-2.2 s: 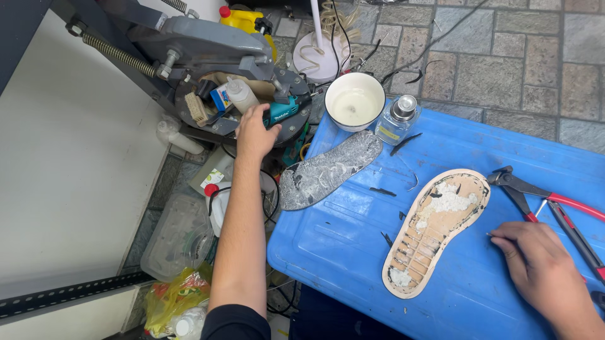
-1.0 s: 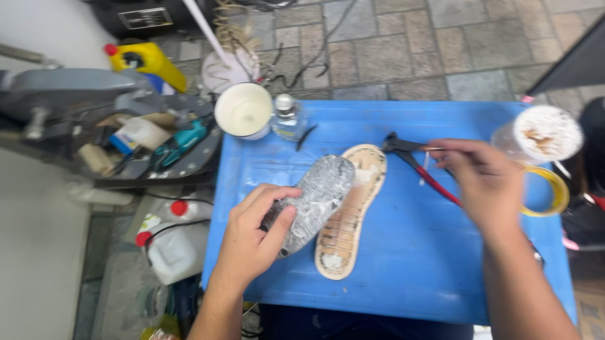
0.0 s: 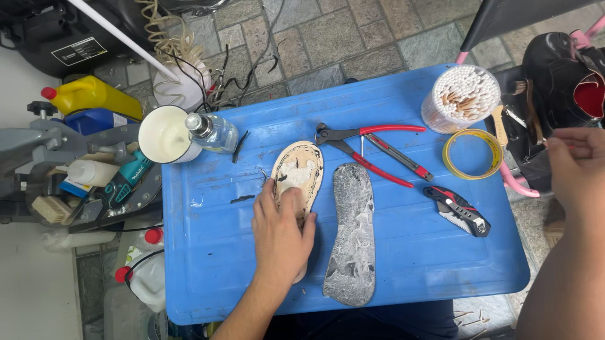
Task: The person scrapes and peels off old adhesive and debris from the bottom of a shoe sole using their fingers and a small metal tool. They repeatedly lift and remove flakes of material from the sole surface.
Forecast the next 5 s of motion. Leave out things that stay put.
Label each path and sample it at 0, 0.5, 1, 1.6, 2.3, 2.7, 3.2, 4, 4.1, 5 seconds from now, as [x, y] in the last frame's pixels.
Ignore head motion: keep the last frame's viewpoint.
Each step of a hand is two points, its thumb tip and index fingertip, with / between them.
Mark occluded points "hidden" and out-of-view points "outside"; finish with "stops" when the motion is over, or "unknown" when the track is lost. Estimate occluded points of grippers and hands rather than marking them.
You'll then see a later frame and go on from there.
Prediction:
grey glue-covered insole: [354, 234] [354, 234] [323, 225] [295, 209] [279, 201] [284, 204] [283, 203] [304, 199] [301, 199] [280, 199]
beige shoe sole: [293, 208] [224, 219] [222, 228] stops
slim grey and red snap-off knife: [398, 156] [393, 158] [404, 154] [370, 183] [364, 178] [381, 189] stops
left hand: [314, 218]/[294, 189] [249, 225]/[233, 204] [309, 231]/[313, 209] [336, 199]/[333, 181] [313, 167]/[310, 165] [325, 180]/[319, 171] [323, 179]/[319, 174] [322, 180]/[321, 181] [318, 180]/[320, 181] [311, 183]/[305, 181]
right hand: [550, 141]/[555, 136] [397, 166]/[398, 153] [414, 160]/[405, 145] [362, 184]/[364, 168] [363, 183]/[362, 161] [344, 164]/[336, 175] [338, 164]/[333, 175] [344, 157]/[334, 169] [343, 157]/[334, 169] [326, 194]/[318, 172]

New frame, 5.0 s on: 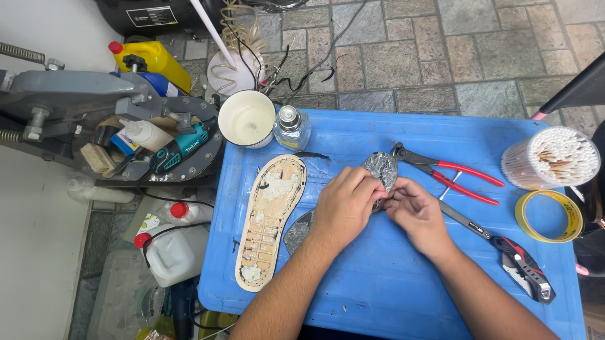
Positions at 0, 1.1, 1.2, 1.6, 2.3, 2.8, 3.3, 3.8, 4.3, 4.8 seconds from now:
grey glue-covered insole: [348, 203] [370, 228] [374, 230] [374, 236] [371, 253] [362, 254] [370, 220] [376, 219] [385, 210] [383, 217]
left hand: [382, 193]/[376, 190] [344, 177]/[344, 160] [346, 180]/[349, 165] [363, 196]/[361, 178] [359, 193]/[357, 191] [337, 161]/[336, 164] [386, 204]/[387, 186] [374, 185]/[359, 185] [393, 205]/[391, 197] [384, 210]/[389, 207]
right hand: [388, 207]/[383, 184] [499, 193]/[475, 199] [481, 207]/[461, 220] [449, 246]/[445, 266] [358, 209]/[352, 198] [362, 216]/[354, 210] [411, 192]/[384, 177] [399, 187]/[389, 182] [408, 184]/[402, 181] [394, 184]/[390, 184]

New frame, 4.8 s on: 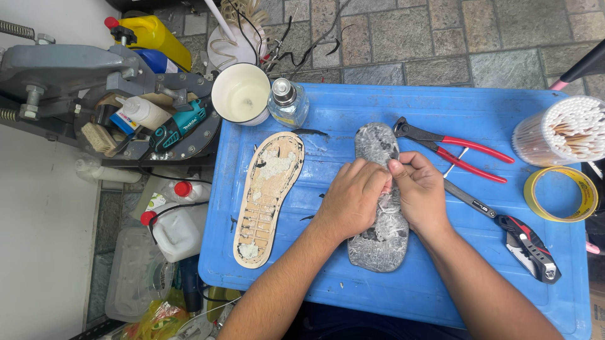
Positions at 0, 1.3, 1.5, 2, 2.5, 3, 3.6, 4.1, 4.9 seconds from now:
grey glue-covered insole: [380, 196] [371, 209] [370, 207] [370, 217] [373, 212] [373, 210] [373, 208] [373, 211] [371, 205]
left hand: [380, 189]/[385, 185] [375, 181]/[374, 176] [374, 181]/[372, 176] [384, 192]/[385, 185] [363, 180]/[362, 170] [369, 184]/[364, 175] [366, 182]/[363, 174] [366, 187]/[362, 173] [365, 198]/[362, 172]
right hand: [392, 162]/[389, 162] [378, 205]/[381, 176] [377, 204]/[379, 183] [384, 199]/[379, 187] [379, 201]/[380, 194] [376, 205]/[375, 200] [390, 226]/[384, 220] [372, 225]/[375, 208] [400, 227]/[398, 226]

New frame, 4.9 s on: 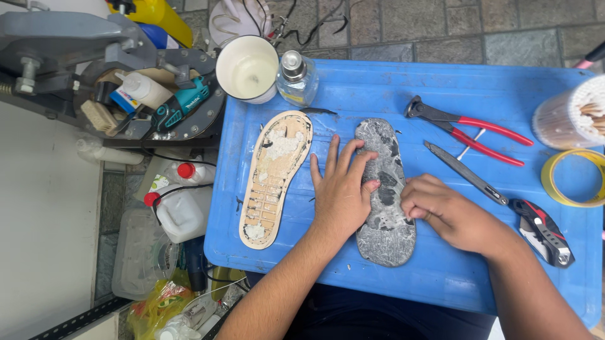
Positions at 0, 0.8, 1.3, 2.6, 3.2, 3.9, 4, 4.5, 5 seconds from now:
grey glue-covered insole: [383, 192] [392, 197] [393, 193] [389, 181] [387, 154] [387, 171] [384, 170] [383, 176] [390, 173]
translucent strip of old adhesive: hidden [414, 186] [407, 187] [413, 193] [410, 171] hidden hidden hidden hidden
left hand: [376, 184]/[374, 157] [368, 169]/[361, 186] [404, 187]/[378, 172] [386, 185]/[393, 147] [396, 191]/[392, 167] [377, 195]/[386, 187] [375, 193]/[381, 188] [379, 199]/[375, 199] [379, 189]/[377, 186]
right hand: [412, 214]/[411, 213] [403, 194]/[415, 174] [409, 182]/[416, 180] [426, 198]/[420, 196] [409, 191]/[403, 177] [392, 151]/[381, 152] [387, 151]/[375, 154] [381, 164]/[371, 161] [393, 156]/[398, 141]

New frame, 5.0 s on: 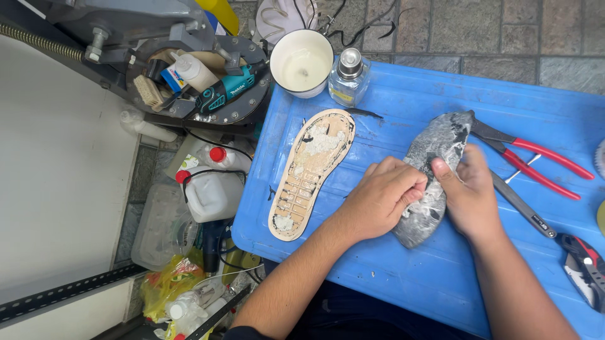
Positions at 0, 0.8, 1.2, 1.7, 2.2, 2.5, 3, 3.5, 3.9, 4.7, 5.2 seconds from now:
grey glue-covered insole: [432, 179] [413, 186] [417, 183] [414, 183] [419, 179] [413, 181] [405, 184] [408, 174] [407, 172] [409, 175] [412, 176]
left hand: [420, 194]/[419, 191] [405, 195]/[402, 195] [408, 193]/[406, 191] [403, 205]/[406, 204] [405, 206]/[407, 202] [406, 197]/[405, 194] [397, 185]/[398, 185] [416, 209]/[410, 166] [415, 205]/[409, 156] [414, 211]/[409, 161] [414, 226]/[418, 172]
right hand: [437, 163]/[442, 148] [419, 210]/[415, 205] [432, 198]/[431, 199] [429, 186]/[429, 188] [438, 169]/[439, 171] [413, 213]/[410, 197] [415, 203]/[410, 197] [411, 186]/[429, 188] [429, 200]/[439, 198] [431, 192]/[438, 184] [424, 204]/[421, 197]

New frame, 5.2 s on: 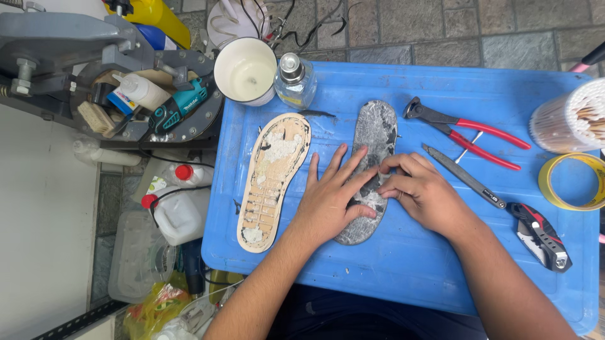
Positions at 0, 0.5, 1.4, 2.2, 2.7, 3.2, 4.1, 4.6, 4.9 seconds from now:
grey glue-covered insole: [369, 173] [373, 174] [375, 172] [369, 181] [371, 184] [367, 182] [355, 176] stops
translucent strip of old adhesive: hidden hidden hidden hidden [396, 189] [383, 206] [388, 219] [392, 252] outside
left hand: [377, 220]/[374, 168] [377, 220]/[380, 173] [379, 199]/[378, 193] [357, 217]/[356, 221] [354, 203]/[344, 184] [364, 187]/[364, 157] [388, 146]/[368, 120] [389, 148]/[369, 125] [386, 148]/[368, 126]
right hand: [383, 198]/[379, 192] [390, 198]/[392, 199] [388, 188]/[385, 184] [372, 184]/[378, 179] [391, 174]/[396, 169] [372, 192]/[395, 183] [406, 236]/[419, 241] [415, 298]/[439, 294] outside/[500, 335]

